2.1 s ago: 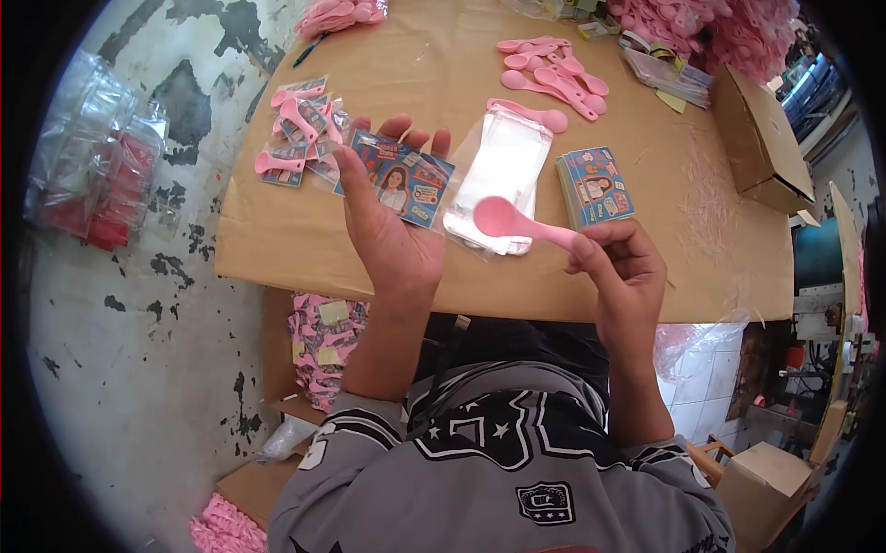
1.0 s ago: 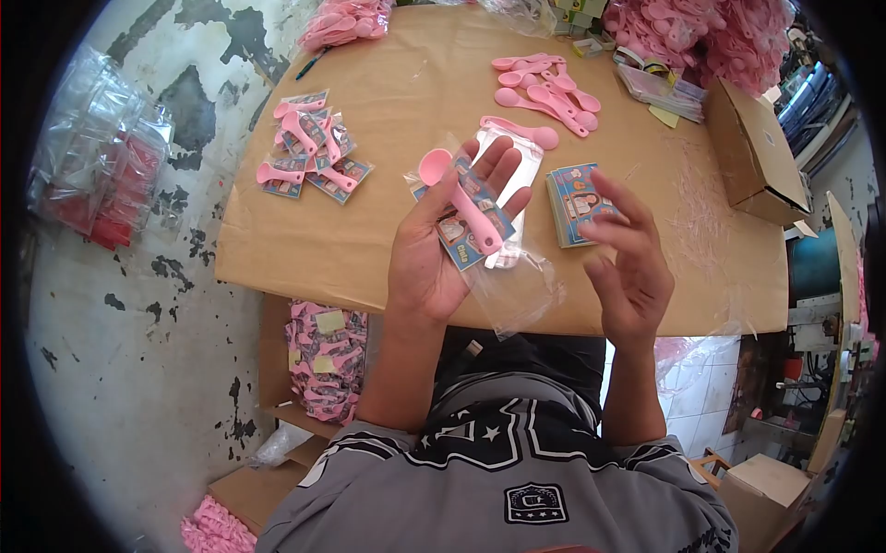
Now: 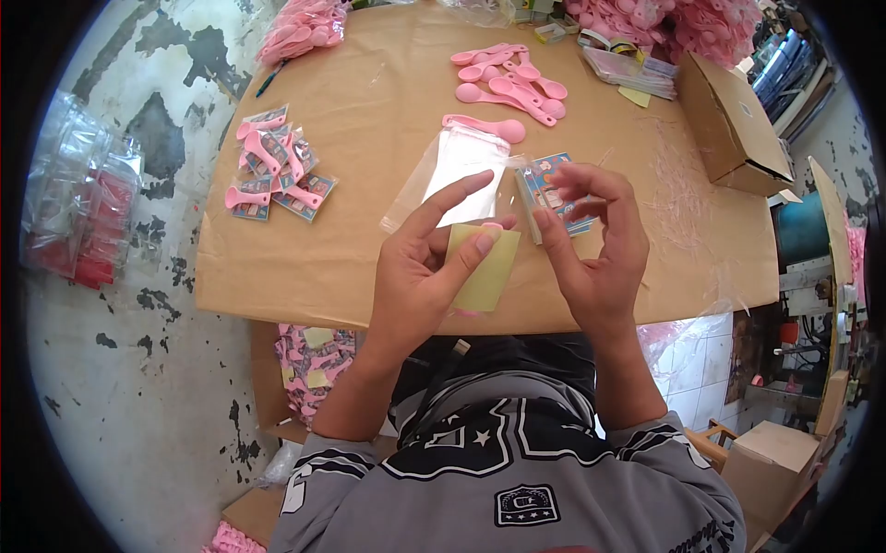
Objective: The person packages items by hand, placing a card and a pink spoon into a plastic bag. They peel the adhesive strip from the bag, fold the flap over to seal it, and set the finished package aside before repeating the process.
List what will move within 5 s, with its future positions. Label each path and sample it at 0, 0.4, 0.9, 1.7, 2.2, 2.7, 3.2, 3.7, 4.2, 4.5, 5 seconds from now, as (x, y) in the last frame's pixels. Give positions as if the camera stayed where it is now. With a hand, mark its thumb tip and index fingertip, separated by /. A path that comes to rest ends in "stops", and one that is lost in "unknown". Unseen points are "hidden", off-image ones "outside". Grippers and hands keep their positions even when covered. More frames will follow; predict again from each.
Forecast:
blue printed card: (480, 268) (485, 271) (483, 267) (497, 248) (499, 268) (470, 236) (320, 116) stops
clear plastic bag: (483, 257) (491, 248) (485, 257) (497, 244) (499, 267) (471, 234) (320, 116) stops
blue printed card: (556, 191) (556, 191) (556, 191) (556, 191) (556, 191) (556, 191) (556, 191) (581, 178) (540, 206) (520, 178) (535, 189)
clear plastic bag: (417, 187) (417, 187) (417, 187) (417, 187) (417, 187) (417, 187) (417, 187) (412, 155) (407, 159) (428, 150) (463, 171)
left hand: (492, 236)/(485, 179) (498, 256)/(485, 181) (496, 238)/(493, 197) (466, 225)/(476, 204) (456, 248)/(463, 234) (413, 236)/(410, 193) (341, 168)/(332, 161) (396, 169)/(390, 170) (393, 156)/(401, 138) (441, 172)/(442, 147) (450, 168)/(448, 143)
right hand: (541, 214)/(565, 166) (524, 196)/(525, 170) (675, 165)/(691, 150) (538, 208)/(530, 196) (550, 235)/(540, 234) (534, 212)/(538, 180) (636, 184)/(650, 162) (578, 187)/(590, 196) (553, 211)/(549, 197) (536, 202)/(524, 189) (545, 210)/(537, 199)

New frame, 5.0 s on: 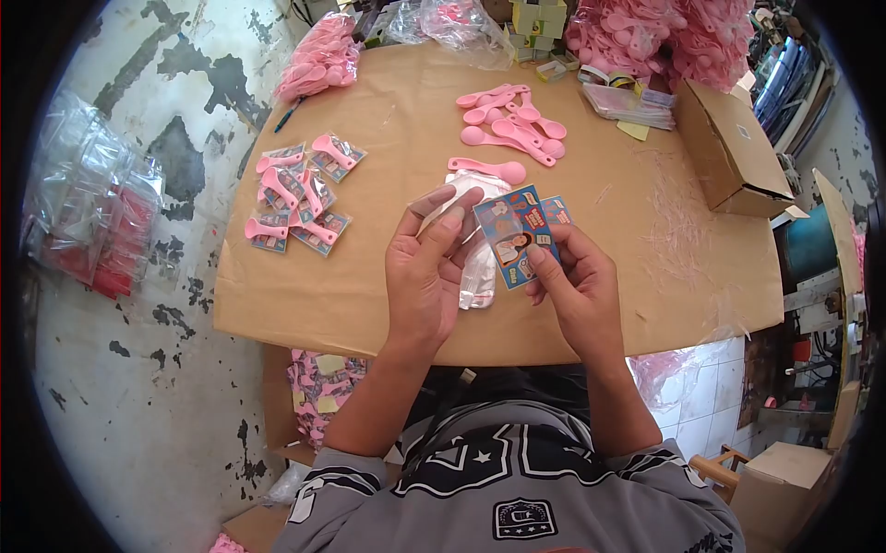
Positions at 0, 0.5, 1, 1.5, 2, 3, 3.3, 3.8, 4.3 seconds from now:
pink plastic spoon: (489, 169) (489, 169) (489, 169) (489, 169) (489, 169) (470, 152) (497, 139) (486, 263) (524, 314)
blue printed card: (516, 236) (513, 240) (500, 217) (468, 269) (426, 276) (342, 255) (325, 251) (364, 247) (466, 289)
clear plastic bag: (454, 221) (460, 222) (483, 206) (469, 272) (419, 290) (324, 279) (308, 269) (353, 274) (478, 313)
left hand: (449, 214)/(448, 190) (463, 219)/(462, 195) (506, 252)/(498, 212) (454, 227)/(444, 170) (420, 236)/(436, 207) (320, 225)/(345, 206) (287, 230)/(307, 206) (317, 234)/(338, 196) (424, 239)/(459, 213)
right hand: (536, 251)/(529, 240) (537, 253)/(531, 235) (540, 234)/(537, 218) (510, 284)/(510, 274) (489, 306)/(487, 281) (459, 156)/(451, 146) (498, 119)/(493, 101) (537, 272)/(542, 267) (544, 314)/(551, 298)

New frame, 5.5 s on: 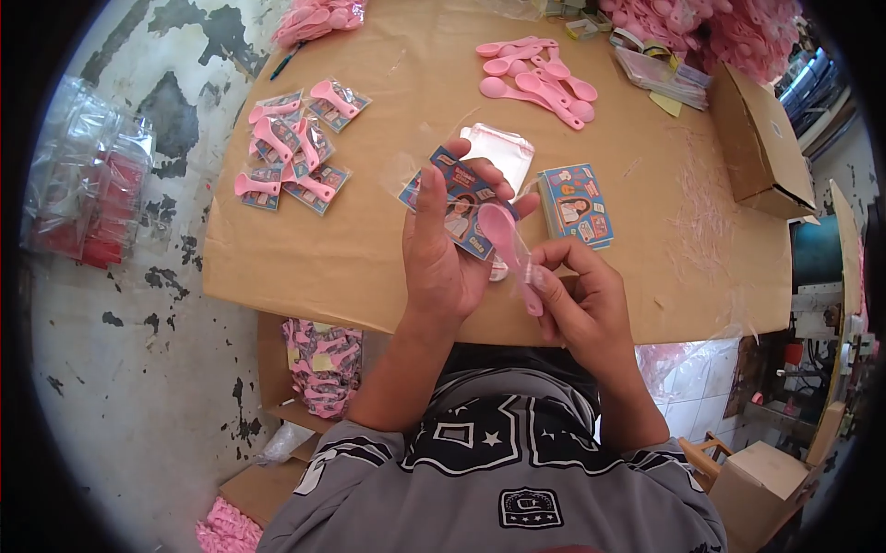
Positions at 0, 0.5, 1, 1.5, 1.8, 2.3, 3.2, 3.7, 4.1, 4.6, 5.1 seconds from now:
pink plastic spoon: (512, 254) (502, 255) (475, 221) (458, 197) (470, 202) hidden hidden hidden hidden hidden hidden
blue printed card: (458, 203) (439, 202) (476, 206) (477, 205) (487, 207) (567, 237) (527, 264) (536, 273) (517, 248) (530, 253) (536, 262)
clear plastic bag: (467, 214) (463, 208) (483, 212) (487, 218) (507, 246) (571, 226) (536, 239) (552, 245) (521, 234) (530, 249) (536, 260)
left hand: (414, 173)/(460, 147) (372, 177)/(412, 136) (429, 175)/(468, 137) (444, 162)/(483, 133) (459, 161)/(505, 138) (405, 189)/(378, 139) (544, 252)/(538, 170) (550, 269)/(548, 194) (521, 227)/(522, 190) (504, 231)/(514, 199) (514, 253)/(512, 209)
right hand: (532, 276)/(528, 272) (533, 290)/(527, 272) (535, 291)/(548, 254) (534, 294)/(540, 265) (557, 245)/(530, 223) (586, 237)/(610, 165) (582, 195)/(590, 162) (662, 165)/(674, 152) (607, 220)/(600, 190) (585, 224)/(572, 216) (580, 245)/(580, 219)

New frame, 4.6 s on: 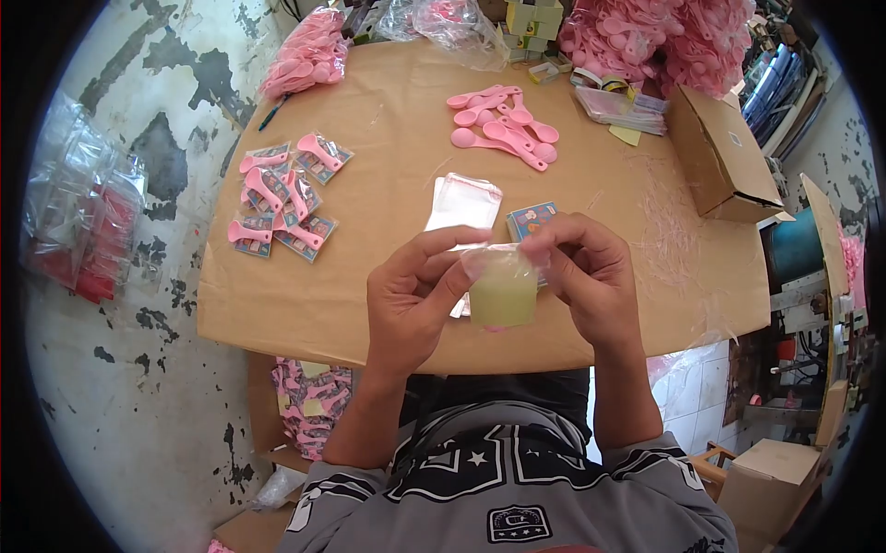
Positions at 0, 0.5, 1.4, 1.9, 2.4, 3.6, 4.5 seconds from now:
blue printed card: (503, 288) (508, 295) (352, 193) stops
clear plastic bag: (503, 283) (509, 293) (349, 194) stops
blue printed card: (534, 221) (534, 221) (545, 242) (577, 211) (547, 240) (538, 255) (538, 255)
stack of clear plastic bags: (462, 212) (462, 212) (462, 212) (462, 212) (462, 212) (435, 270) (475, 195)
left hand: (473, 266)/(480, 239) (484, 285)/(479, 247) (434, 246)/(416, 245) (409, 221)/(404, 226) (429, 250)/(422, 238) (409, 285)/(420, 258) (402, 273)/(384, 235)
right hand: (543, 255)/(531, 249) (541, 273)/(539, 250) (556, 244)/(576, 246) (593, 217)/(586, 227) (572, 233)/(576, 225) (462, 282)/(465, 277) (509, 203)/(514, 201)

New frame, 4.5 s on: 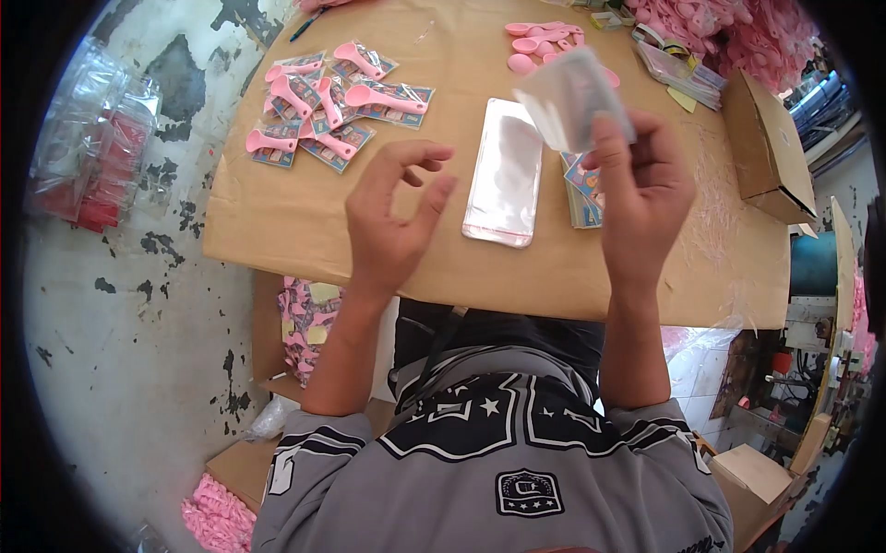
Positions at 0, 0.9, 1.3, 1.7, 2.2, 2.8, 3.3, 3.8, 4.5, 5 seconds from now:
stack of clear plastic bags: (573, 102) (462, 158) (448, 155) (429, 152) (449, 152) (435, 145) (429, 149) (434, 151) (425, 151) (457, 172)
left hand: (452, 187)/(437, 142) (505, 173)/(511, 133) (484, 156)/(496, 122) (455, 142)/(469, 114) (483, 154)/(492, 118) (492, 153)/(490, 120) (489, 156)/(490, 121) (491, 160)/(490, 125) (466, 153)/(464, 117) (486, 180)/(494, 141)
right hand: (594, 125)/(596, 126) (570, 176)/(590, 160) (549, 199)/(563, 202) (630, 174)/(633, 176) (681, 163)/(686, 139) (564, 197)/(574, 198) (550, 199)/(548, 185) (553, 201)/(570, 204) (545, 238)/(560, 224) (511, 229)/(500, 236)

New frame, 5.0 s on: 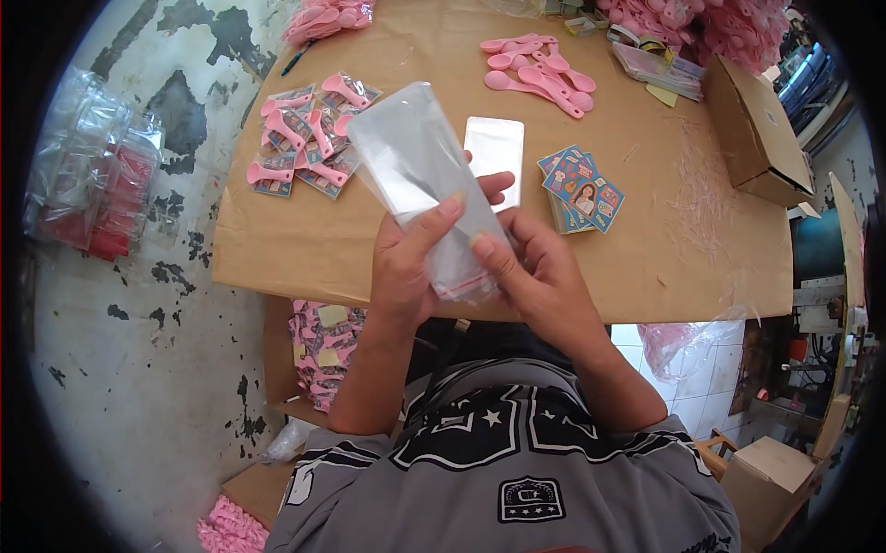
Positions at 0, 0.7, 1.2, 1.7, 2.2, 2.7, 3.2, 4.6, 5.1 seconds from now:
blue printed card: (586, 192) (586, 192) (586, 192) (587, 186) (589, 174) (521, 149) (555, 199) (486, 215) (449, 196)
stack of clear plastic bags: (429, 191) (484, 183) stops
clear plastic bag: hidden hidden (459, 190) (434, 152) (493, 189) (525, 244) (454, 177) (486, 216) (450, 202)
left hand: (453, 196)/(465, 158) (457, 172)/(445, 133) (451, 177)/(430, 177) (418, 149)/(417, 158) (472, 186)/(459, 190) (538, 242)/(548, 225) (444, 159)/(458, 135) (464, 165)/(437, 95) (432, 154)/(444, 123)
right hand: (483, 238)/(476, 247) (507, 207)/(483, 228) (515, 326)/(491, 325) (594, 191)/(612, 188) (612, 178)/(608, 172) (545, 160)/(553, 147) (576, 199)/(566, 198) (521, 226)/(520, 222) (509, 235)/(522, 215)

